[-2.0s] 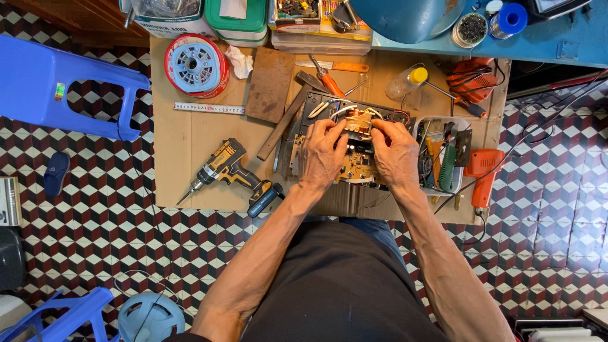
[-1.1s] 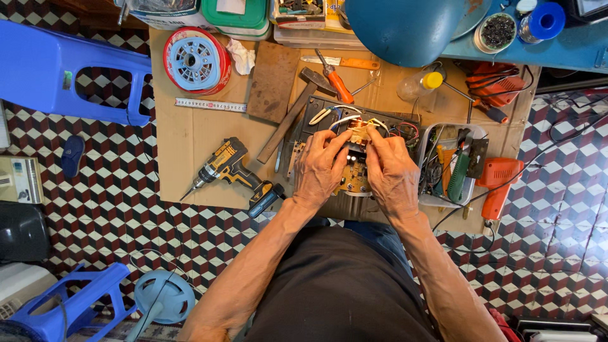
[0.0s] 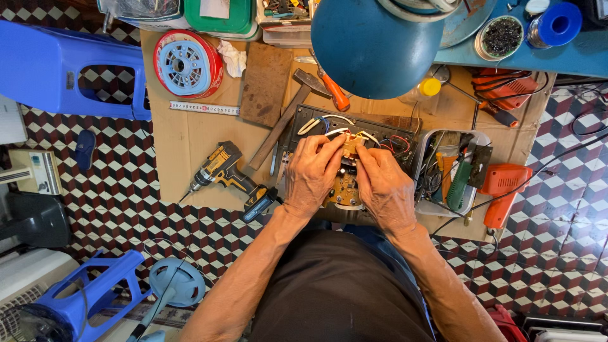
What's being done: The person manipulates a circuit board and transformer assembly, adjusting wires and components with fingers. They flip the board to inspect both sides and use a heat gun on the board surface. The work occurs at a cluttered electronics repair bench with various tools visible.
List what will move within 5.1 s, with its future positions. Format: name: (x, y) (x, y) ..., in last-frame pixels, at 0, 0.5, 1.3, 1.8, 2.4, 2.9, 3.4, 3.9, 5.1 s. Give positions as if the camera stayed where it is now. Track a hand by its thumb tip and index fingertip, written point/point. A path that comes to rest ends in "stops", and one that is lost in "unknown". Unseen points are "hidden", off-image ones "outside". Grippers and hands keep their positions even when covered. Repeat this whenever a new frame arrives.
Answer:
left hand: (340, 152)/(342, 135) (336, 158)/(333, 149) (339, 157)/(334, 149) (339, 157)/(333, 149) (338, 157)/(333, 150) (335, 164)/(337, 150) (333, 166)/(338, 151) (333, 167)/(337, 148) (339, 161)/(353, 111)
right hand: (360, 165)/(360, 146) (370, 164)/(371, 154) (359, 171)/(356, 155) (359, 170)/(357, 158) (374, 165)/(373, 150) (414, 203)/(425, 188) (387, 222)/(395, 205) (383, 229)/(393, 212) (380, 235)/(390, 217)

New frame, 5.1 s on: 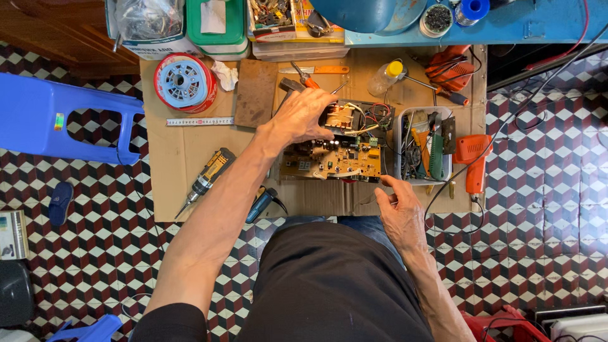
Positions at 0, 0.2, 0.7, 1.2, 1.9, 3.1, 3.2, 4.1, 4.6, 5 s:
left hand: (330, 141)/(336, 96) (327, 136)/(334, 97) (328, 138)/(334, 100) (330, 139)/(335, 99) (273, 133)/(275, 124) (383, 119)/(378, 113) (384, 118)/(377, 111) (363, 123)/(359, 116) (324, 149)/(326, 145) (331, 156)/(333, 149)
right hand: (378, 191)/(383, 177) (379, 192)/(385, 178) (378, 191)/(384, 177) (377, 191)/(382, 178) (398, 177)/(392, 177) (391, 106)/(386, 111) (393, 105)/(387, 109) (420, 87)/(408, 96) (386, 145)/(385, 138) (384, 137)/(382, 137)

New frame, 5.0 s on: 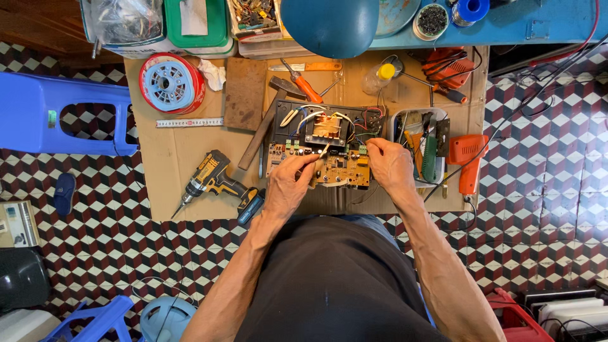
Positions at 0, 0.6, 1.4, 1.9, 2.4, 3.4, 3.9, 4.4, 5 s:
left hand: (314, 166)/(317, 157) (318, 162)/(315, 151) (356, 187)/(356, 172) (353, 186)/(351, 176) (351, 185)/(349, 174) (349, 188)/(352, 177) (348, 193)/(353, 179) (313, 179)/(305, 189) (317, 182)/(319, 182)
right hand: (370, 143)/(370, 141) (372, 148)/(371, 146) (357, 148)/(370, 154) (361, 145)/(368, 151) (359, 143)/(367, 148) (350, 145)/(352, 149) (349, 150)/(352, 153) (358, 151)/(363, 152) (350, 153)/(355, 157)

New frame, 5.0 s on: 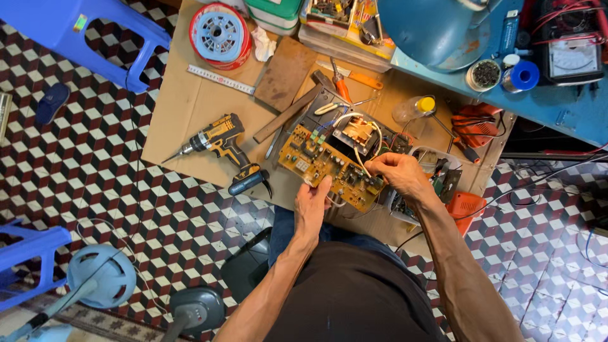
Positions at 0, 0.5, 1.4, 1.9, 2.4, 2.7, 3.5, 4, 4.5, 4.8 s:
tan and green circuit board: (331, 170) (330, 170) (329, 170) (326, 166) (320, 175) (321, 169) (334, 175) (330, 179) (331, 179) (333, 187)
left hand: (327, 179)/(326, 182) (323, 178)/(331, 168) (344, 174)/(345, 166) (351, 175)/(347, 169) (340, 186)/(340, 180) (343, 186)/(341, 174) (321, 152)/(320, 143) (319, 154)/(318, 147) (312, 153)/(311, 146) (318, 161)/(320, 153)
right hand: (368, 165)/(370, 172) (368, 163)/(363, 167) (372, 160)/(365, 163) (370, 158)/(365, 167) (396, 141)/(390, 153) (382, 144)/(376, 150) (343, 137)/(338, 144) (340, 139)/(336, 148) (364, 125)/(358, 133) (353, 135)/(349, 139)

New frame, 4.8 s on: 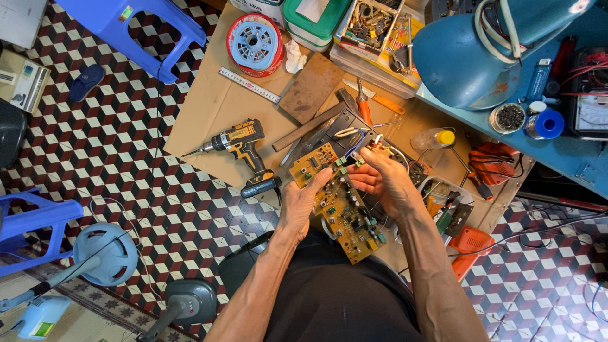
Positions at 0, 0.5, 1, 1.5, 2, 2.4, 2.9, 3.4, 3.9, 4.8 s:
tan and green circuit board: (337, 202) (339, 203) (336, 202) (270, 196) (259, 170) (269, 135) (278, 139) stops
black base with transformer and wires: (366, 169) (366, 169) (366, 169) (366, 169) (366, 169) (355, 171) (352, 173) (351, 168) stops
left hand: (326, 174)/(329, 167) (329, 175)/(331, 169) (328, 176)/(328, 166) (243, 176)/(236, 161) (214, 153)/(219, 141) (229, 110)/(238, 104) (253, 106)/(262, 104) (251, 105)/(260, 105) (247, 104)/(257, 104) (252, 106)/(260, 107)
right hand: (364, 154)/(360, 158) (347, 155)/(346, 153) (341, 158)/(343, 163) (393, 160)/(397, 151) (373, 218)/(373, 210) (344, 219)/(352, 204) (341, 223)/(350, 209) (351, 226)/(362, 215) stops

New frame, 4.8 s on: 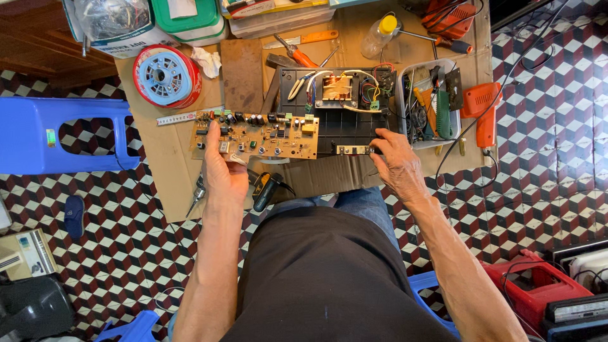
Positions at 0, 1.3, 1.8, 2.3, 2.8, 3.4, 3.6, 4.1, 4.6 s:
tan and green circuit board: (256, 136) (262, 136) (295, 139) (324, 72) (319, 53) (329, 52) (331, 54) (333, 53) (329, 57)
left hand: (212, 126)/(220, 121) (220, 121)/(226, 117) (252, 116)/(261, 111) (260, 55)/(271, 55) (268, 53)/(272, 55) (278, 53)/(284, 55) (281, 55)/(288, 55) (284, 55)/(289, 57) (278, 62)/(286, 64)
right hand: (373, 157)/(374, 142) (370, 153)/(373, 144) (347, 167)/(351, 123) (369, 79)/(356, 86) (362, 43)/(355, 44) (381, 31)/(366, 33) (385, 35)/(370, 35) (390, 38)/(372, 42) (385, 38)/(366, 46)

